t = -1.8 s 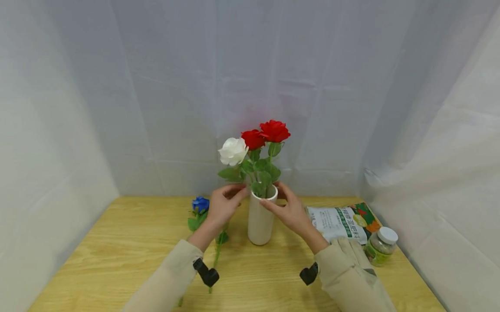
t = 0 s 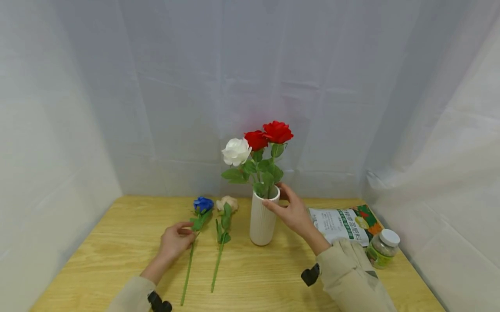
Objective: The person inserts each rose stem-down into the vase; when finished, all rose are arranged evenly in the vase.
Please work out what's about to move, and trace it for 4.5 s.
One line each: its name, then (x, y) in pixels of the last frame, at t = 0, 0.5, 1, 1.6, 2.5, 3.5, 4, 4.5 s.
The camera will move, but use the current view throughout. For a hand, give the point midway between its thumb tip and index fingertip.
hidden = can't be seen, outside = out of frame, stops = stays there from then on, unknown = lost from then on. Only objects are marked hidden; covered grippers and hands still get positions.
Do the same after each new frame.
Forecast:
blue rose: (199, 222) (199, 221) (197, 221) (194, 219) (180, 191) (169, 164) (169, 152) (165, 147)
left hand: (190, 228) (188, 231) (188, 233) (187, 230) (185, 206) (185, 185) (188, 170) (191, 158)

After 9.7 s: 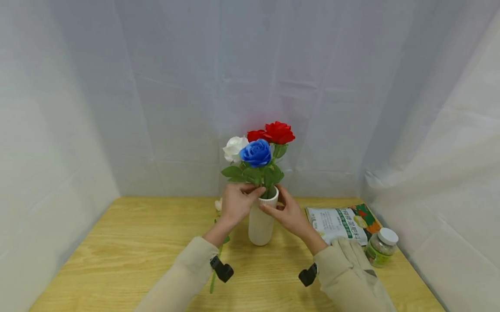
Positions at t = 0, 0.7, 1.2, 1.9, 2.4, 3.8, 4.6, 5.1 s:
peach rose: (224, 242) (224, 242) (224, 242) (224, 242) (224, 242) (220, 224) (218, 217) (214, 202)
left hand: (257, 188) (253, 186) (249, 194) (245, 188) (232, 203) (216, 236) (208, 231) (206, 218)

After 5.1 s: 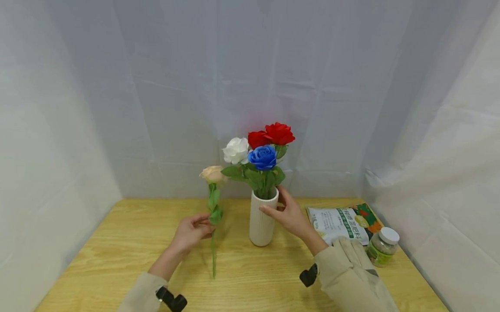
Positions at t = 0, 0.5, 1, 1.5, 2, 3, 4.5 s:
peach rose: (214, 204) (201, 190) (194, 177) (187, 168) (189, 156) (224, 155) (239, 165)
left hand: (207, 219) (203, 209) (202, 195) (201, 184) (207, 173) (234, 173) (242, 178)

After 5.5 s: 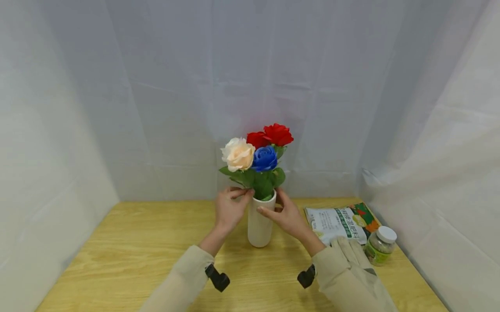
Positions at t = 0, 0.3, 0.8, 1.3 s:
left hand: (246, 190) (243, 188) (240, 179) (247, 187)

